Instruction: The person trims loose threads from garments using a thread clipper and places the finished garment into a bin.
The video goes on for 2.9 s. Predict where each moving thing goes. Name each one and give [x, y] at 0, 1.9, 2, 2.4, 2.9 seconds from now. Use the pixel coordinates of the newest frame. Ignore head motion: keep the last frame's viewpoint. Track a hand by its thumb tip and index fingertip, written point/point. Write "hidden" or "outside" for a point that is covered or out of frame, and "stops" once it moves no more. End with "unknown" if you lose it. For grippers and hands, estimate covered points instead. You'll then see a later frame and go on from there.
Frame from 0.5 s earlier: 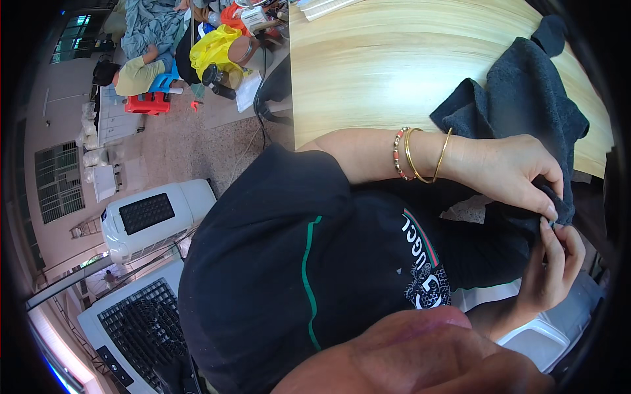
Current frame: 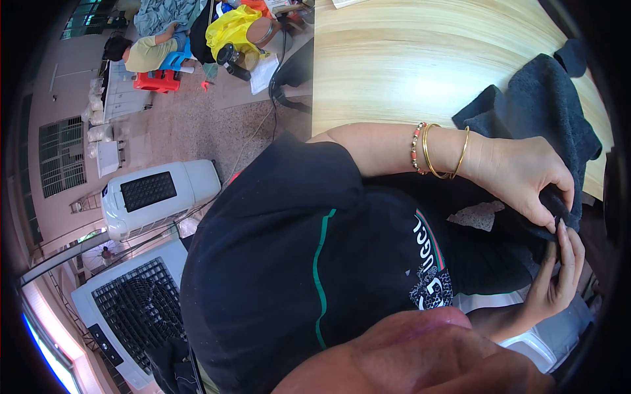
dark gray knit garment: [540, 120] [550, 177] [546, 178] [537, 183] [558, 155]
left hand: [543, 229]/[557, 209] [511, 143]/[509, 137] [505, 136]/[502, 132] [508, 129]/[523, 129] [552, 258]/[562, 235]
right hand: [555, 242]/[564, 227] [567, 272]/[572, 264] [567, 269]/[572, 261] [537, 282]/[542, 277] [532, 255]/[544, 250]

